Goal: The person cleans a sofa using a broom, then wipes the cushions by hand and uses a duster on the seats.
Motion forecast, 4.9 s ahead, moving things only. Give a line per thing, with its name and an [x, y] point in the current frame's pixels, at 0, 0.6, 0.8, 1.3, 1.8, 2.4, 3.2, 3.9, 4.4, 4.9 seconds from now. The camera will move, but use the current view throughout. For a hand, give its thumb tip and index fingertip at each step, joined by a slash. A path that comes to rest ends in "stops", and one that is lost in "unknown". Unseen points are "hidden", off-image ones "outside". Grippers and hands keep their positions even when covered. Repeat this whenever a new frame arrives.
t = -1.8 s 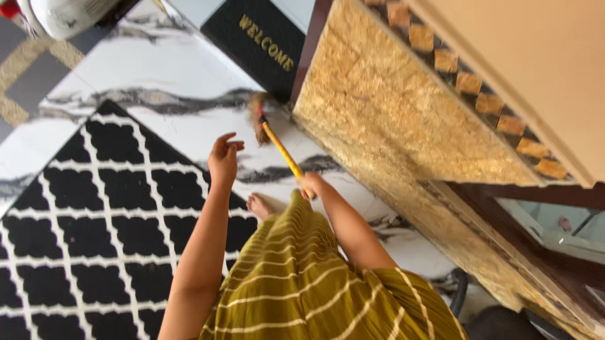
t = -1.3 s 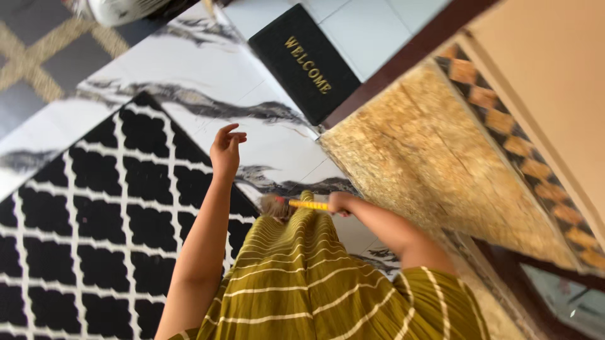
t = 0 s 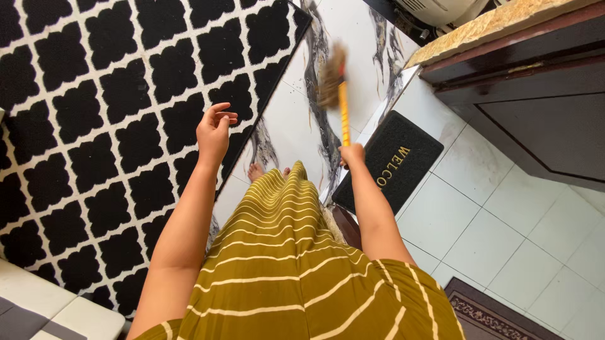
yellow-handled soft broom: [343, 104] [342, 155] [376, 104] [338, 60] [356, 26] [347, 65] [411, 63] [227, 60] outside outside
left hand: [224, 117]/[228, 106] [270, 48]/[277, 38] [266, 36]/[273, 25] [293, 6]/outside [282, 14]/[281, 3] outside [295, 5]/outside [163, 18]/[158, 8] outside outside
right hand: [340, 151]/[344, 152] [356, 172]/[358, 176] [367, 143]/[369, 145] [382, 107]/[379, 110] [381, 58]/[385, 61] [394, 81]/[395, 86] [433, 88]/[437, 90] [285, 49]/[288, 55] outside outside

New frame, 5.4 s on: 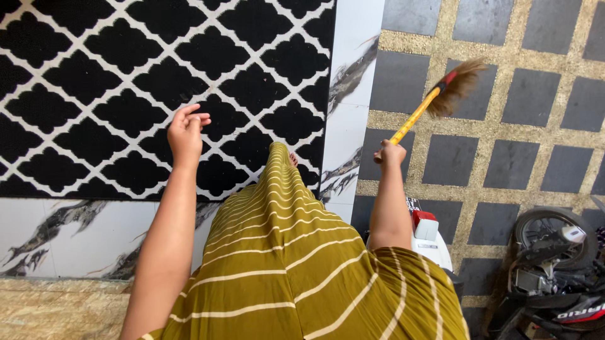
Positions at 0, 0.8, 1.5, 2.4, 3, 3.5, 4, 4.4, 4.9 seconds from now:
yellow-handled soft broom: [421, 109] [336, 73] outside outside outside outside outside outside outside
left hand: [195, 118]/[198, 107] [150, 33]/[154, 22] outside outside outside outside outside outside outside
right hand: [381, 142]/[382, 146] [340, 98]/[342, 101] outside outside outside outside outside outside outside

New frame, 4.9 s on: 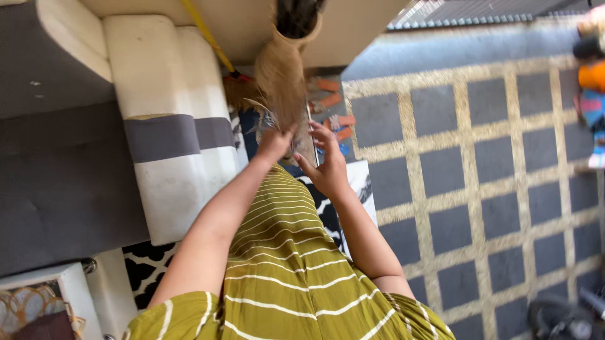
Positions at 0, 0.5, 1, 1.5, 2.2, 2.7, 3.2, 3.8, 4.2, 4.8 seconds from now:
brown stick broom: [284, 99] [293, 166] [369, 234] [298, 311] [349, 292] outside outside [346, 319] [392, 323] [387, 293]
left hand: [294, 129]/[286, 124] [296, 174]/[301, 174] [335, 293]/[331, 277] outside/[313, 329] outside outside outside outside outside outside
right hand: [301, 153]/[311, 140] [377, 264]/[393, 251] [402, 329]/[413, 323] outside/[349, 333] outside outside outside outside outside outside

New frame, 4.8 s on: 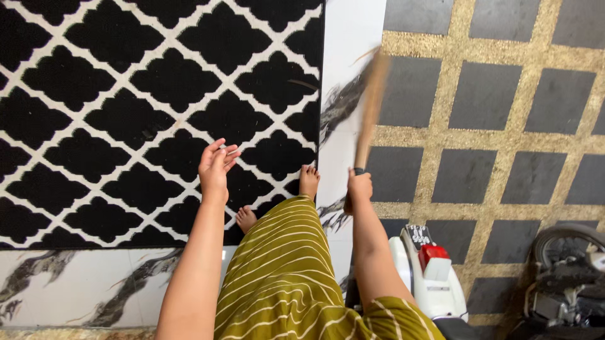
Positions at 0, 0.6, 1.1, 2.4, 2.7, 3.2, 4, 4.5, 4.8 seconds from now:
brown stick broom: [366, 132] [369, 83] [419, 53] hidden outside outside outside outside outside
left hand: [222, 150]/[225, 141] [271, 101]/[273, 92] [133, 109]/[135, 96] outside outside outside outside outside outside
right hand: [348, 166]/[363, 177] [372, 131]/[389, 137] [395, 68]/[390, 88] outside outside outside outside outside outside

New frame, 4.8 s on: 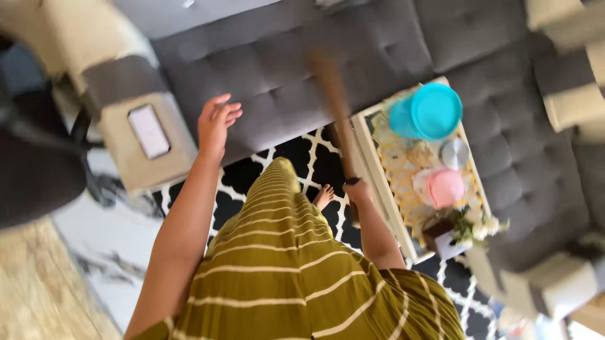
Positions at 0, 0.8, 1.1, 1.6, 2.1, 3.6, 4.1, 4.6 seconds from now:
brown stick broom: [340, 127] [380, 73] [412, 62] [410, 71] [333, 141] [342, 114] [438, 147] [484, 180]
left hand: [226, 108]/[230, 99] [292, 42]/[295, 35] [324, 23]/[326, 17] [341, 22]/[345, 20] [316, 26]/[322, 24] [341, 37]/[347, 37] [405, 100]/[407, 98] [404, 100]/[408, 89]
right hand: [343, 185]/[357, 178] [362, 129]/[366, 132] [385, 114]/[387, 118] [395, 107]/[409, 107] [335, 164]/[347, 169] [325, 139]/[336, 149] [414, 156]/[410, 166] [465, 185]/[459, 191]

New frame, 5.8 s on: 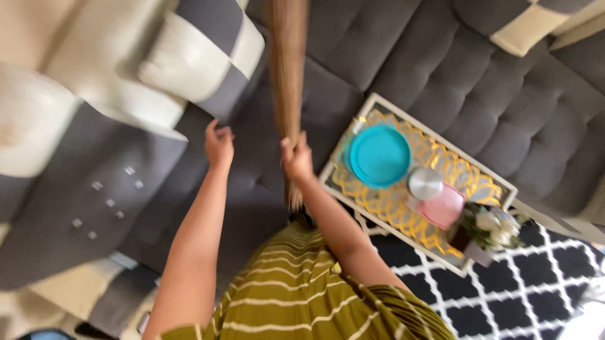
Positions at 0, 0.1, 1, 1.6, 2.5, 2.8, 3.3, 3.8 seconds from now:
brown stick broom: [288, 90] [258, 124] [270, 128] [301, 153] outside outside [324, 57] [264, 95]
gray and cream checkered cushion: [205, 54] [205, 54] [205, 54] [205, 54] [205, 54] [205, 54] [204, 64] [236, 94]
left hand: [228, 130]/[216, 119] [203, 126]/[190, 114] [195, 98]/[178, 76] [205, 103]/[192, 83] [280, 75]/[272, 61] [255, 78]/[243, 66] [187, 89]/[152, 94] [237, 120]/[233, 144]
right hand: [289, 143]/[294, 140] [274, 151]/[282, 152] [283, 160]/[299, 165] [292, 181]/[306, 190] [389, 15]/[374, 29] [336, 21]/[331, 40] [311, 110]/[318, 113] [290, 144]/[301, 146]

